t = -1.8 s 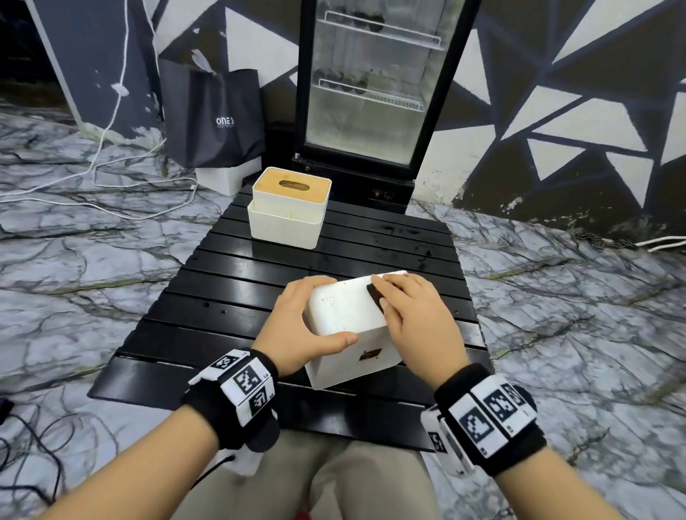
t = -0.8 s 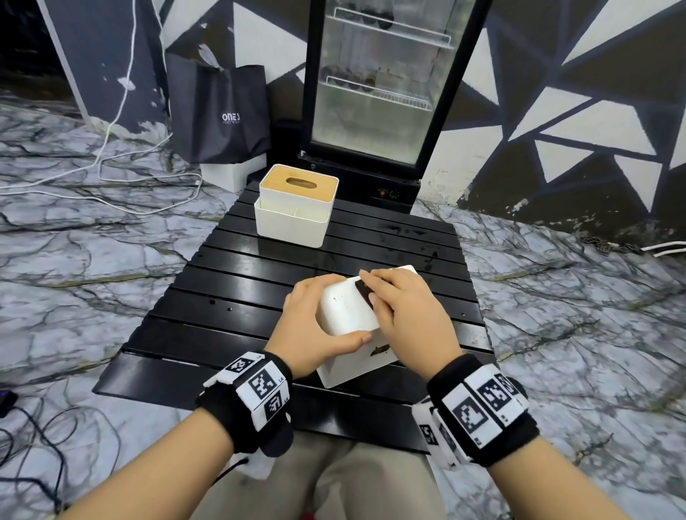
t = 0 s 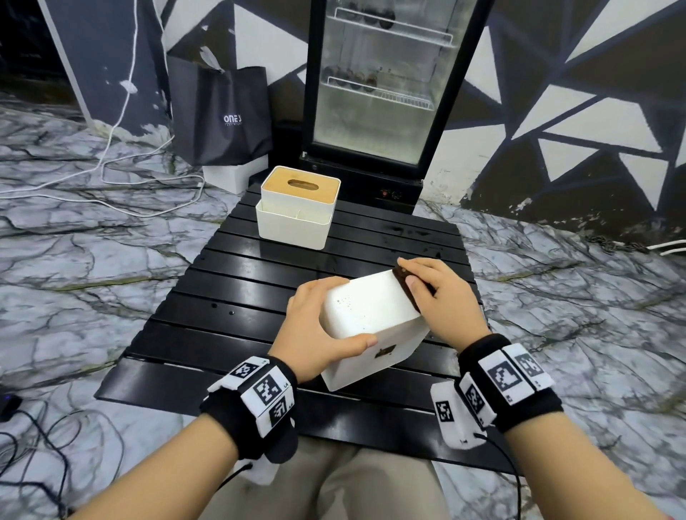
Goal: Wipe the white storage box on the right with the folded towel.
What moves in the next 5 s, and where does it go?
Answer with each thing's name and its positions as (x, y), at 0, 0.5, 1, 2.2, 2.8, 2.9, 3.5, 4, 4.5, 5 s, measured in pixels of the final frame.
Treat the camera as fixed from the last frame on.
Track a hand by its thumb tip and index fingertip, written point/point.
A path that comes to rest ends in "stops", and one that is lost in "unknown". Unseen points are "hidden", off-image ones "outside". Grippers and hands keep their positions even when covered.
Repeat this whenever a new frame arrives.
white storage box with bamboo lid: (373, 327) (376, 329) (377, 318) (378, 322) (377, 323) (377, 323) (382, 325) (380, 326) (384, 324) (393, 322)
folded dark brown towel: (406, 285) (368, 292) (394, 281) (382, 312) (393, 292) (398, 282) (386, 316) (395, 293) (410, 264) (457, 286)
left hand: (374, 343)/(357, 286) (376, 343)/(356, 287) (383, 335)/(367, 290) (378, 332)/(379, 281) (381, 337)/(383, 281) (381, 336)/(383, 281) (381, 340)/(384, 283) (380, 338)/(383, 284) (383, 339)/(383, 283) (429, 348)/(409, 285)
right hand: (413, 275)/(397, 259) (379, 295)/(366, 276) (397, 282)/(386, 270) (384, 312)/(364, 296) (397, 288)/(380, 275) (399, 277)/(384, 265) (390, 319)/(372, 302) (398, 287)/(382, 274) (416, 255)/(400, 246) (465, 275)/(452, 261)

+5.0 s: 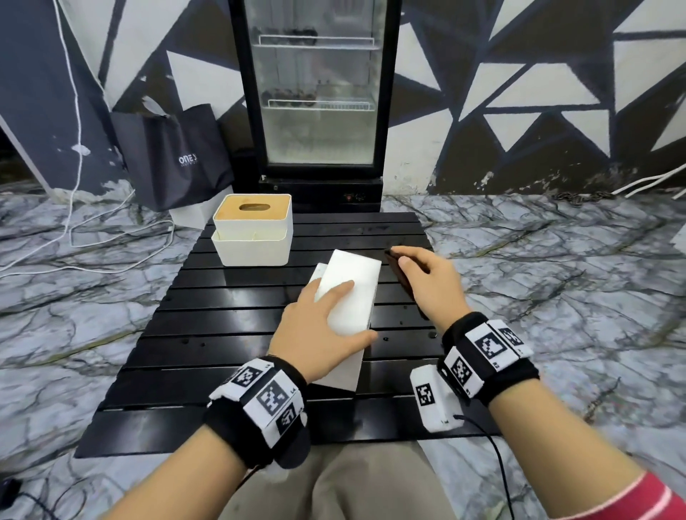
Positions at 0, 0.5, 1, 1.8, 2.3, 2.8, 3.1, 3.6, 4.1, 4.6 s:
white storage box with bamboo lid: (343, 316) (306, 307) stops
folded dark brown towel: (399, 269) (327, 296) (301, 281) (315, 271) (335, 290) (331, 308) (316, 306) (306, 295) (320, 270) (332, 303)
left hand: (378, 333)/(354, 278) (303, 298)/(290, 260) (284, 289)/(279, 264) (297, 290)/(286, 260) (294, 290)/(283, 261) (289, 285)/(276, 260) (294, 286)/(278, 260) stops
right hand: (404, 257)/(390, 248) (332, 285)/(319, 276) (311, 280)/(308, 254) (321, 268)/(322, 240) (342, 288)/(344, 262) (336, 309)/(336, 282) (323, 304)/(323, 274) (311, 293)/(312, 262) (329, 268)/(327, 242) (337, 301)/(340, 275)

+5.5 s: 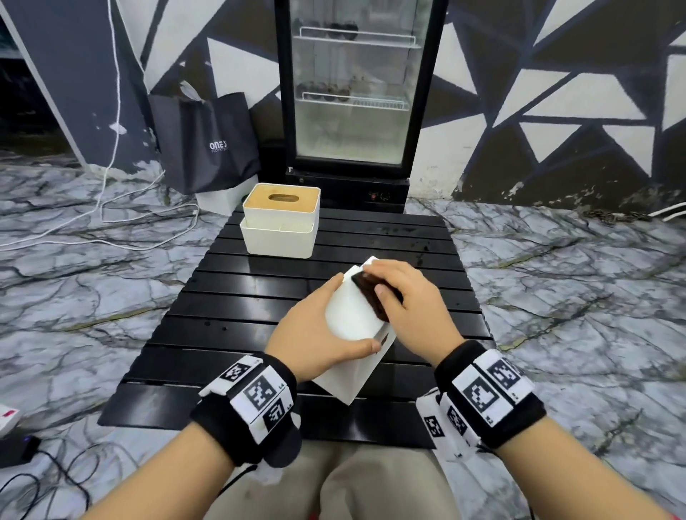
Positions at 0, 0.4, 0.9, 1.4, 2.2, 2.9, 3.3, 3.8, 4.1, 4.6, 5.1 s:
white storage box with bamboo lid: (355, 329) (354, 329) (355, 328) (345, 326) (326, 335) (335, 318) stops
folded dark brown towel: (371, 293) (368, 294) (372, 287) (418, 299) (374, 311) (363, 288) (360, 298) (361, 290) (362, 293) (371, 326) (351, 326)
left hand: (381, 343)/(364, 270) (380, 344)/(367, 290) (382, 348)/(356, 279) (311, 329)/(311, 260) (353, 322)/(322, 280) (350, 305)/(333, 261) (350, 304)/(335, 262) (351, 305)/(334, 262) (354, 303)/(332, 262) (346, 281)/(317, 257) (350, 294)/(325, 266)
right hand: (382, 284)/(365, 265) (369, 291)/(353, 276) (378, 283)/(363, 270) (417, 283)/(402, 272) (369, 311)/(368, 292) (367, 286)/(357, 273) (363, 295)/(351, 282) (363, 290)/(350, 276) (367, 294)/(355, 278) (362, 338)/(369, 315) (343, 336)/(335, 309)

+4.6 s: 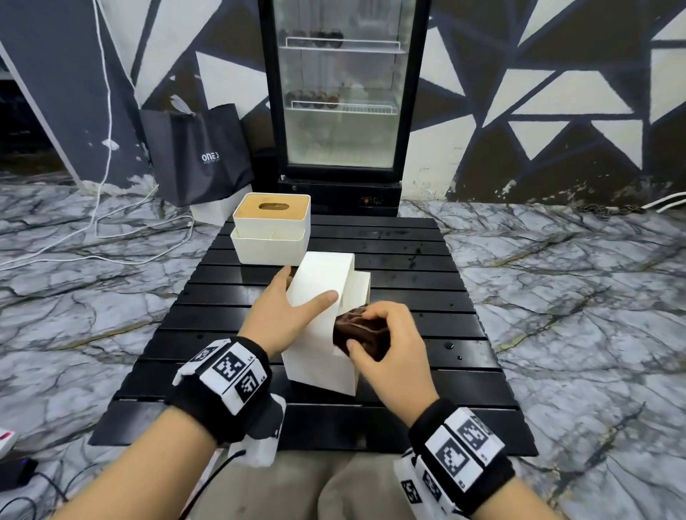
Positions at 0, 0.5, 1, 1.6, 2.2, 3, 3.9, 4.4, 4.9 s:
white storage box with bamboo lid: (326, 324) (324, 322) (324, 322) (326, 321) (327, 320) (331, 321) (326, 323) (323, 324) (305, 335)
folded dark brown towel: (360, 331) (340, 332) (340, 336) (343, 333) (345, 335) (401, 379) (397, 386) (394, 392) (394, 392)
left hand: (334, 287)/(305, 265) (337, 301)/(314, 273) (337, 304)/(312, 273) (340, 302)/(313, 274) (337, 302)/(309, 271) (340, 301)/(309, 270) (288, 289)/(302, 280) (304, 298)/(272, 292) (287, 353)/(255, 271)
right hand: (351, 344)/(358, 321) (333, 342)/(324, 316) (335, 349)/(325, 321) (337, 339)/(327, 314) (340, 346)/(329, 320) (405, 375)/(394, 361) (353, 341)/(335, 316) (345, 312)/(359, 286) (333, 358)/(363, 285)

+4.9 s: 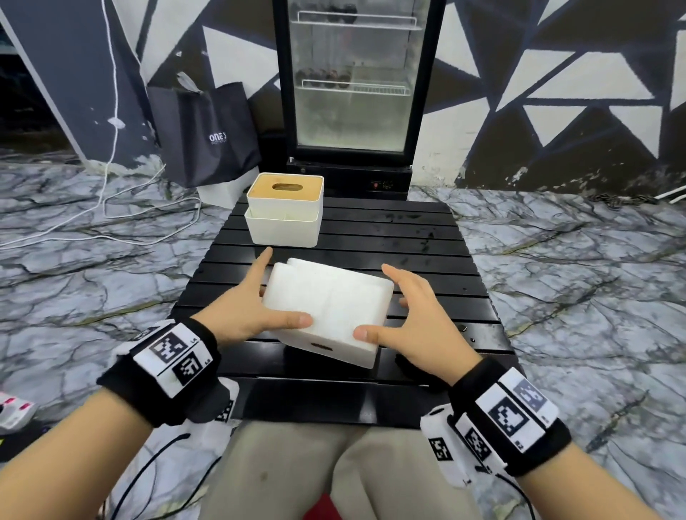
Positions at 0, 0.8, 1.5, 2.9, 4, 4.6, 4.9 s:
white storage box with bamboo lid: (327, 312) (336, 321) (337, 323) (336, 327) (336, 328) (334, 328) (335, 320)
folded dark brown towel: (413, 370) (413, 370) (413, 370) (373, 287) (358, 310) (365, 282) (375, 286)
left hand: (312, 328)/(274, 249) (306, 364)/(285, 307) (323, 342)/(291, 290) (322, 285)/(297, 270) (315, 283)/(296, 269) (327, 285)/(296, 262) (336, 319)/(316, 273)
right hand: (356, 335)/(384, 265) (371, 366)/(378, 319) (384, 347)/(395, 303) (374, 290)/(357, 274) (367, 321)/(343, 307) (371, 282)/(352, 270) (378, 287)/(366, 272)

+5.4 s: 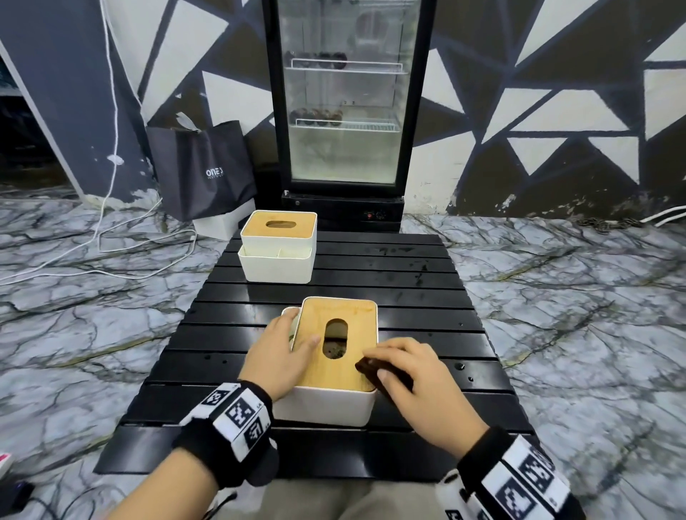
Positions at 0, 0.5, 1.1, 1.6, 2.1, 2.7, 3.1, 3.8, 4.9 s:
folded dark brown towel: (378, 372) (344, 369) (343, 343) (353, 320) (356, 316) (378, 382) (358, 367) (356, 365) (377, 361)
left hand: (321, 334)/(305, 307) (324, 334)/(304, 300) (324, 332)/(304, 297) (324, 335)/(304, 298) (366, 367)/(334, 313) (322, 343)/(289, 300) (321, 326)/(291, 296) (320, 325)/(294, 294) (323, 355)/(298, 310)
right hand: (376, 371)/(358, 352) (351, 378)/(330, 369) (354, 355)/(334, 343) (361, 318)/(344, 312) (362, 313)/(349, 302) (377, 377)/(356, 362) (357, 384)/(340, 368) (365, 375)/(342, 363) (370, 357)/(361, 344)

